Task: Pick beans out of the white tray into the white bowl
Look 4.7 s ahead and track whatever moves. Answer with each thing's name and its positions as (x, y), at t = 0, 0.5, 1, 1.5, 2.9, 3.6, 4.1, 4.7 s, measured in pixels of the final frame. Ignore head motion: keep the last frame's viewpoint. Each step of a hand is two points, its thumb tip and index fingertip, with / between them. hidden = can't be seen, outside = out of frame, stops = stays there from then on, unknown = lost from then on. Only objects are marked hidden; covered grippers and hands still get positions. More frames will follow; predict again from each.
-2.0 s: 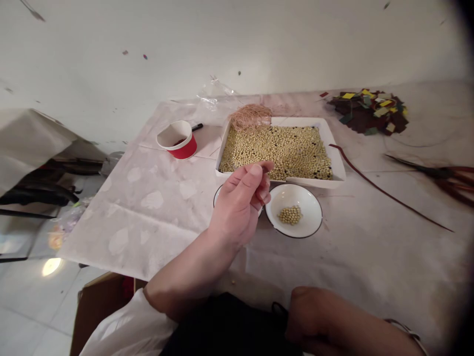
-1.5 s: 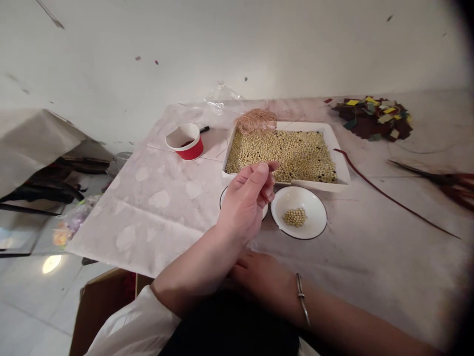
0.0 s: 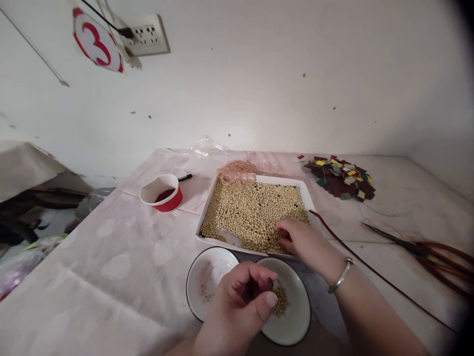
left hand: (277, 294)/(277, 282) (275, 290)/(273, 278) (259, 275)/(264, 277) (257, 277)/(265, 282) (262, 277)/(267, 276) (263, 278)/(269, 276) (263, 277)/(268, 276) (268, 293)/(273, 282)
right hand: (279, 237)/(277, 236) (283, 227)/(286, 234) (265, 276)/(268, 285) (267, 274)/(271, 286) (278, 239)/(282, 242) (283, 241)/(285, 246) (285, 238)/(286, 243) (274, 281)/(275, 291)

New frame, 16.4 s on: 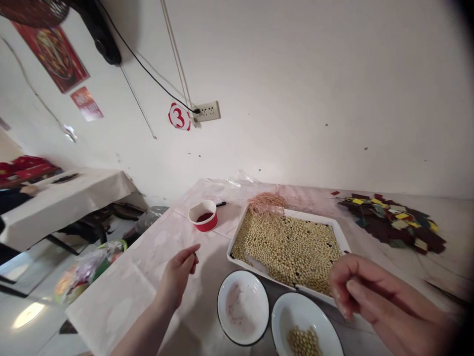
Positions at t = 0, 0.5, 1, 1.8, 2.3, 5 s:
left hand: (197, 251)/(200, 246) (212, 243)/(209, 242) (210, 236)/(208, 240) (212, 237)/(210, 241) (212, 238)/(210, 241) (201, 262)/(201, 260)

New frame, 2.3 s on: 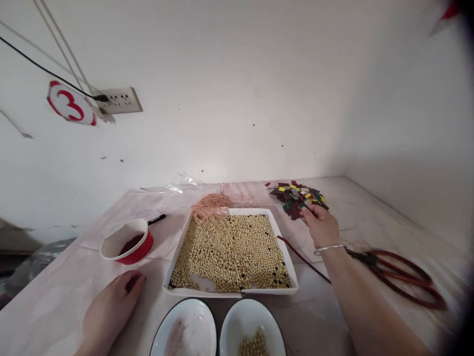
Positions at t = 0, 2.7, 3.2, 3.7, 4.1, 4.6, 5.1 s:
larger dark brown square piece: (302, 207) hidden outside outside outside (211, 355) (212, 355)
left hand: (143, 275)/(142, 280) (119, 326)/(122, 320) outside outside outside outside outside

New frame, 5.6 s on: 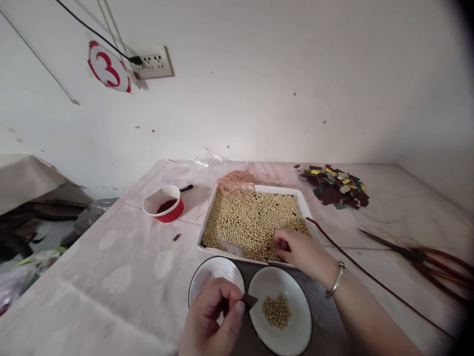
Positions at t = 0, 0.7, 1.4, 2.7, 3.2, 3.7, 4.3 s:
larger dark brown square piece: (249, 301) (250, 304) (252, 304) (252, 300) (252, 313) (256, 314) (260, 312)
left hand: (240, 300)/(239, 313) (241, 302)/(239, 317) (241, 305)/(242, 317) (244, 303)/(242, 313) (248, 317)/(240, 326) (254, 320)/(245, 334) (262, 323)/(252, 333)
right hand: (272, 247)/(275, 246) (275, 250)/(274, 255) (272, 251)/(271, 254) (278, 239)/(276, 244) unknown

